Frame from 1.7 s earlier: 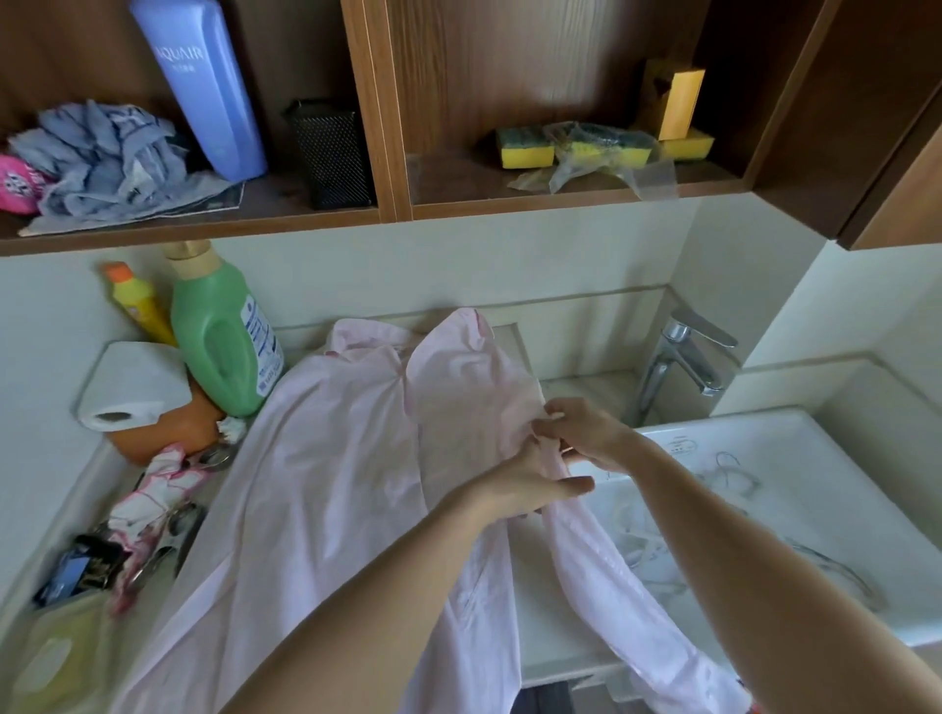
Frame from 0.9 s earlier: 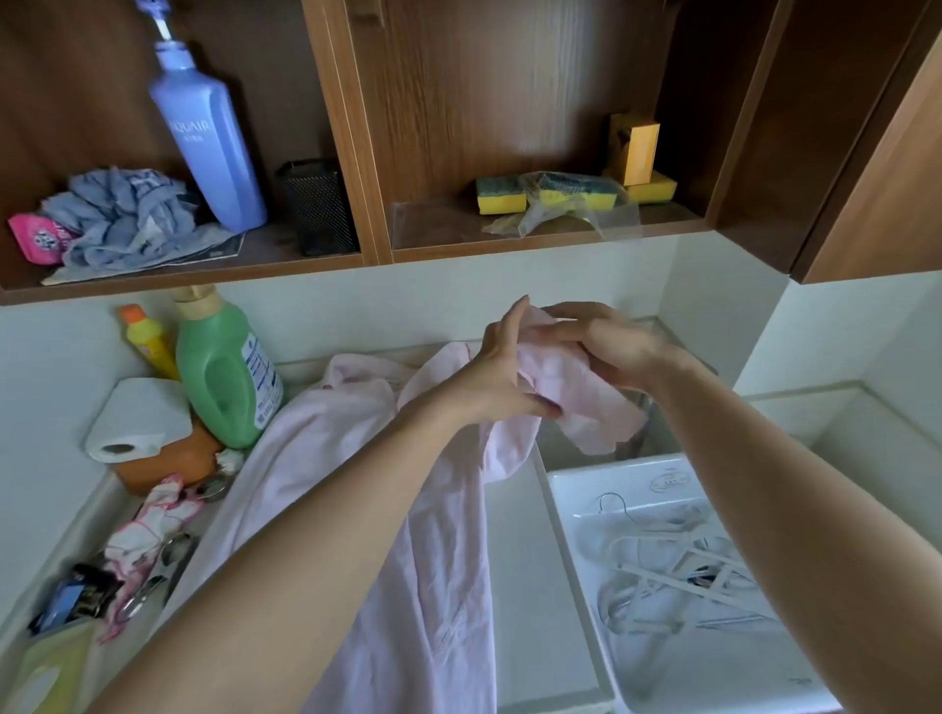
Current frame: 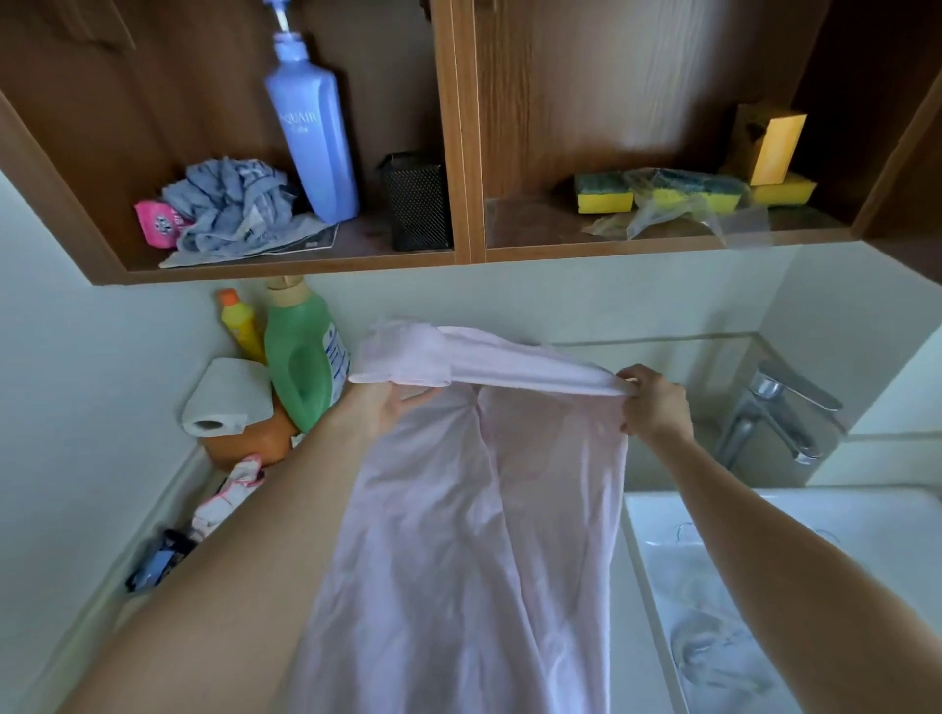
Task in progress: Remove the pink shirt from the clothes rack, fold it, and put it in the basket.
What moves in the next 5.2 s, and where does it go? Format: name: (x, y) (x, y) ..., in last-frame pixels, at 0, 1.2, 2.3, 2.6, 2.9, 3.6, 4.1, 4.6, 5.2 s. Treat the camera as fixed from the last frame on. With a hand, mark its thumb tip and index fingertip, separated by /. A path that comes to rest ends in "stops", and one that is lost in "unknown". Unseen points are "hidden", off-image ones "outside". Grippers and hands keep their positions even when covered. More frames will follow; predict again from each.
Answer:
pink shirt: (464, 523) (449, 536) (457, 531) (455, 526) (461, 532) (443, 556) (436, 549) (440, 543) (414, 540)
left hand: (401, 389)/(415, 386) (338, 462)/(329, 454) (388, 480)/(377, 452) (376, 463)/(371, 433) (341, 499)/(315, 475) (294, 603)/(277, 573) (161, 544)/(183, 526) (208, 450)/(219, 403) (188, 360)/(224, 345)
right hand: (646, 403)/(618, 381) (528, 423)/(533, 404) (554, 434)/(565, 412) (504, 444)/(516, 424) (498, 432)/(505, 406) (420, 489)/(416, 454) (456, 485)/(443, 455) (238, 454)/(225, 390) (280, 425)/(317, 341)

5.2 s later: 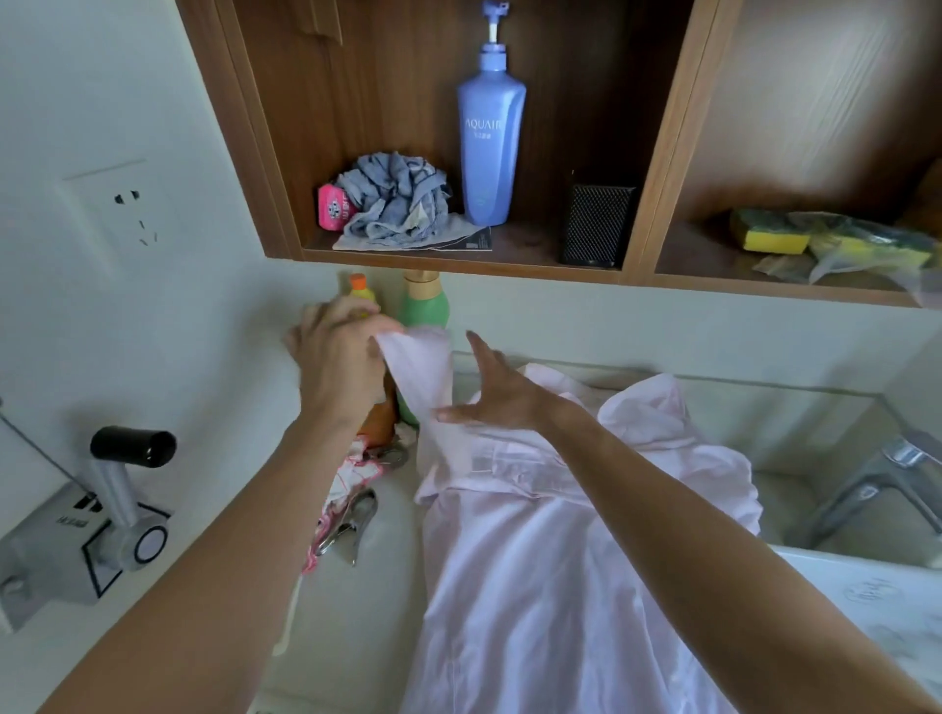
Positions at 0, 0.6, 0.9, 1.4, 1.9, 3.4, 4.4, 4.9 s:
pink shirt: (559, 552) (586, 537) (586, 541) (566, 540) (566, 537) (569, 504) (570, 496) (568, 523)
left hand: (366, 342)/(398, 332) (511, 435)/(502, 409) (447, 422)/(469, 399) (404, 403)/(419, 393) (428, 491)/(458, 469) (507, 373)/(502, 370) (498, 352)/(506, 354) (510, 435)/(508, 414)
right hand: (437, 417)/(466, 340) (627, 286)/(608, 294) (662, 330)/(658, 318) (652, 370)/(642, 384) (714, 409)/(706, 401) (669, 376)/(670, 383) (648, 372)/(637, 376) (653, 497)/(642, 480)

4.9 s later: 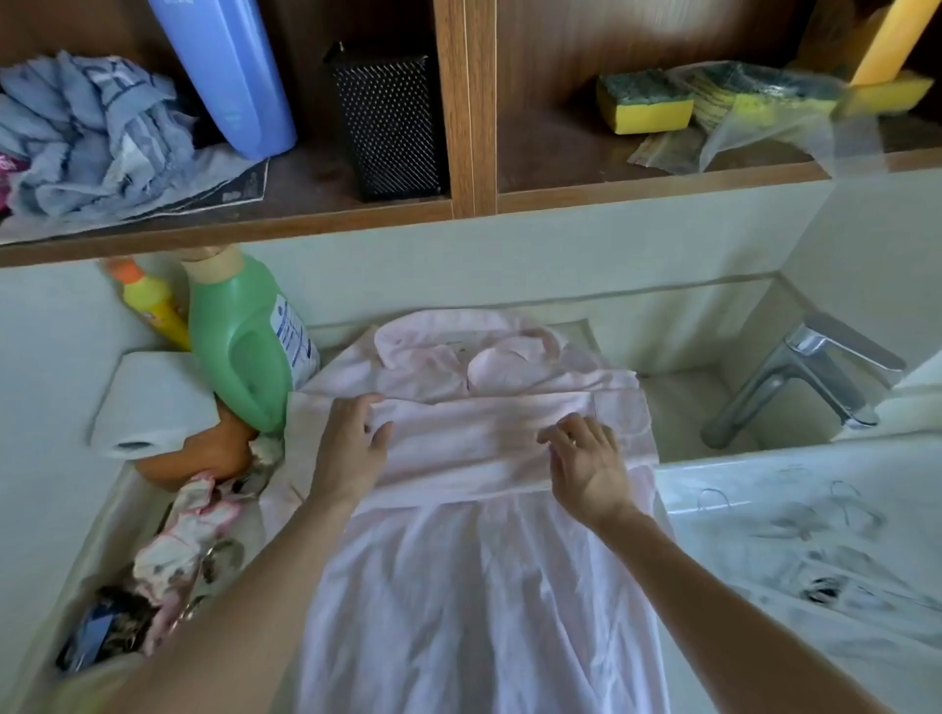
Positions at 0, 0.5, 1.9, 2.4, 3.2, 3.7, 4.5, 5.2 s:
pink shirt: (474, 515) (475, 584) outside outside (487, 607) (480, 528) (471, 470) (489, 556)
left hand: (388, 428)/(381, 402) (399, 596)/(383, 546) outside outside (398, 650)/(376, 599) (412, 542)/(395, 514) (363, 341)/(372, 313) (384, 476)/(392, 487)
right hand: (563, 457)/(548, 440) (551, 501)/(546, 463) outside outside (558, 578)/(549, 538) (571, 485)/(569, 483) (547, 326)/(528, 312) (593, 413)/(591, 386)

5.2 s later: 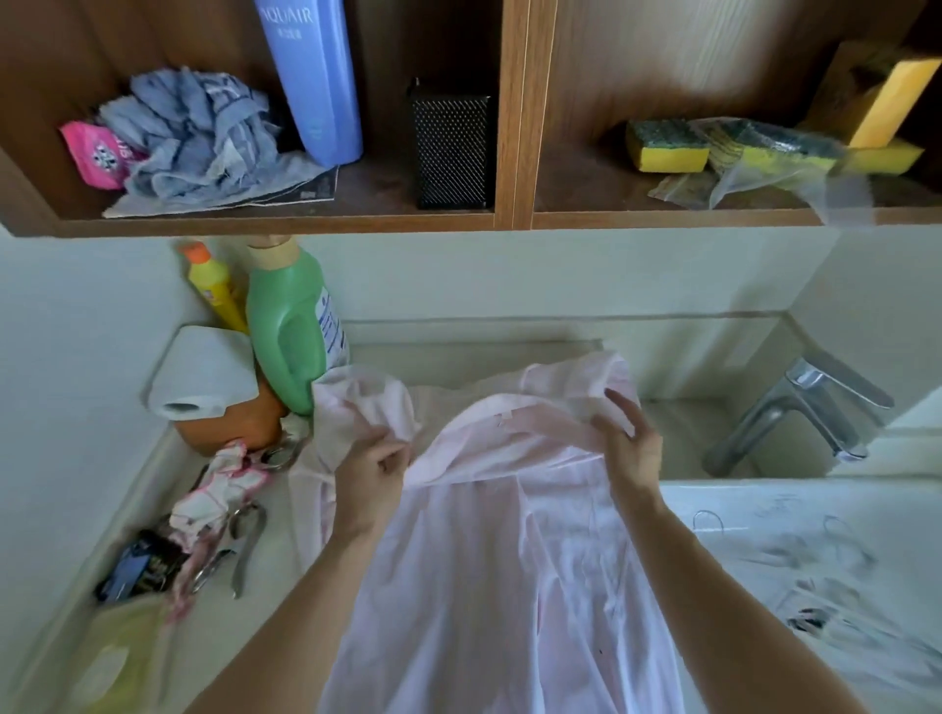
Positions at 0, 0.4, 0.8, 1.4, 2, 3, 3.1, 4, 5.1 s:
pink shirt: (493, 537) (484, 546) (483, 540) (482, 540) (489, 542) (481, 484) (479, 486) (489, 484) (491, 483)
left hand: (404, 455)/(410, 466) (419, 492)/(387, 491) (420, 492)/(435, 465) (388, 446)/(395, 424) (331, 474)/(309, 463) (327, 372)/(337, 343) (329, 386)/(340, 355) (396, 455)/(366, 422) (384, 441)/(391, 360)
right hand: (599, 417)/(599, 393) (605, 478)/(610, 459) (567, 456)/(550, 435) (586, 419)/(590, 421) (631, 413)/(643, 433) (617, 352)/(614, 339) (623, 357)/(615, 338) (647, 410)/(645, 425) (565, 412)/(560, 351)

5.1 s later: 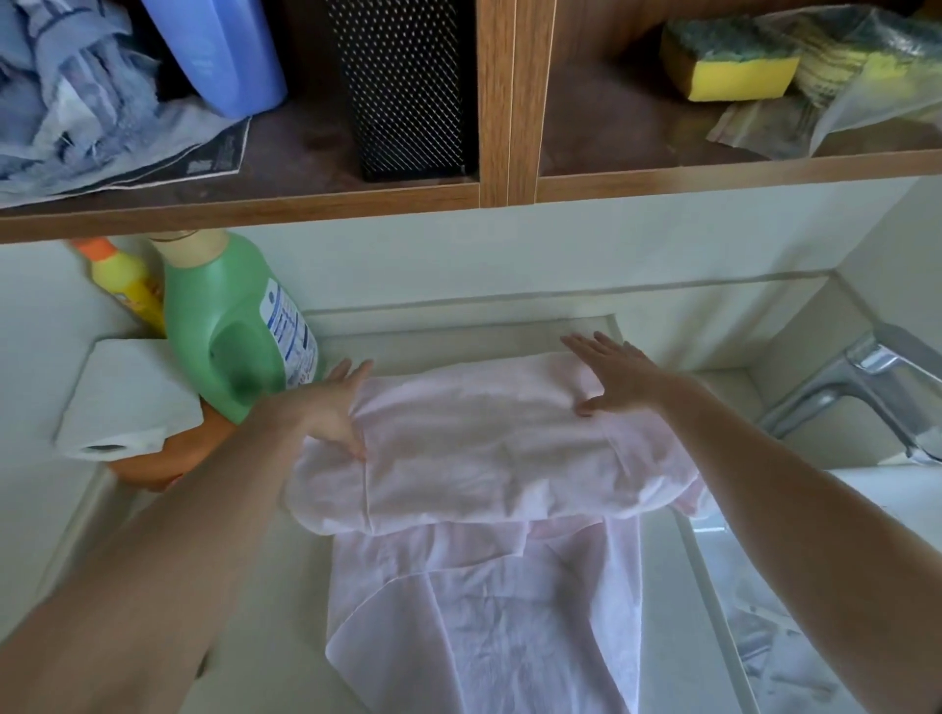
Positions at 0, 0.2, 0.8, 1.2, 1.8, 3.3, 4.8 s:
pink shirt: (493, 501) (491, 510) (498, 471) (500, 513) (499, 495) (506, 590) outside
left hand: (364, 460)/(366, 358) (360, 473)/(354, 424) (332, 536)/(334, 510) (359, 461)/(357, 477) (400, 494)/(376, 449) (477, 549)/(449, 470) outside
right hand: (577, 410)/(568, 336) (576, 413)/(579, 376) (664, 469)/(601, 436) (571, 448)/(566, 448) (620, 430)/(646, 398) (529, 592)/(558, 488) outside

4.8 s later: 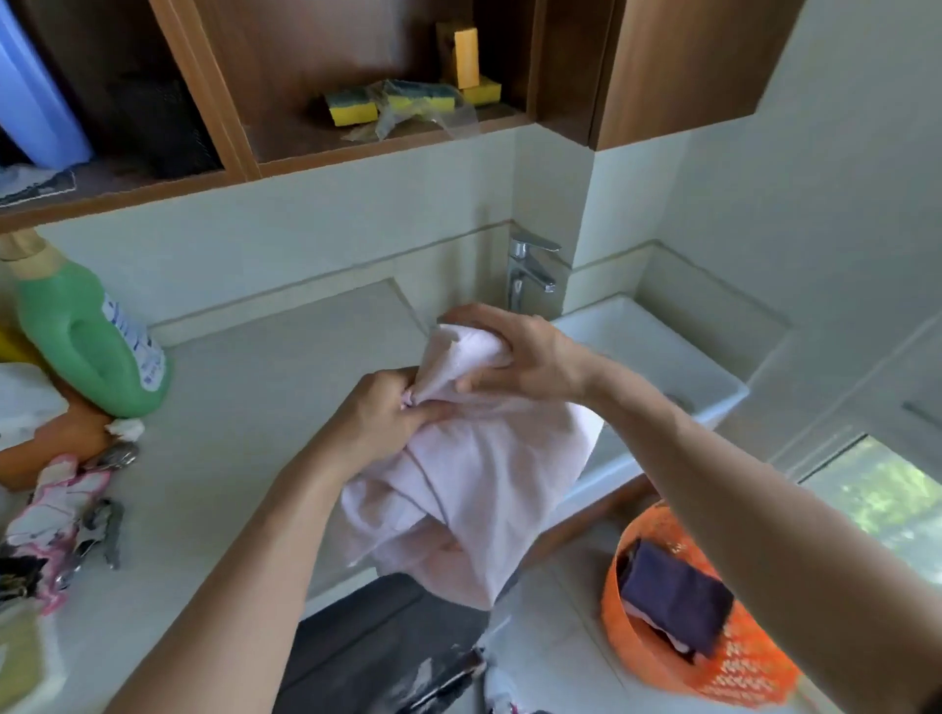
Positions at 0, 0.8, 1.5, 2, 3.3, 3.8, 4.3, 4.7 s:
pink shirt: (471, 464) (923, 554) (873, 515) (781, 564) (685, 598) (684, 593) (718, 597) (718, 597)
left hand: (457, 406)/(443, 407) (757, 419)/(810, 483) (821, 456)/(781, 452) (752, 520)/(741, 514) (684, 566)/(671, 546) (687, 557)/(691, 557) (683, 582)/(696, 579) (827, 564)/(843, 568)
right hand: (459, 384)/(450, 326) outside outside/(927, 503) (833, 559)/(838, 564) (719, 598)/(725, 597) (696, 589)/(695, 586) (753, 619)/(738, 610) outside

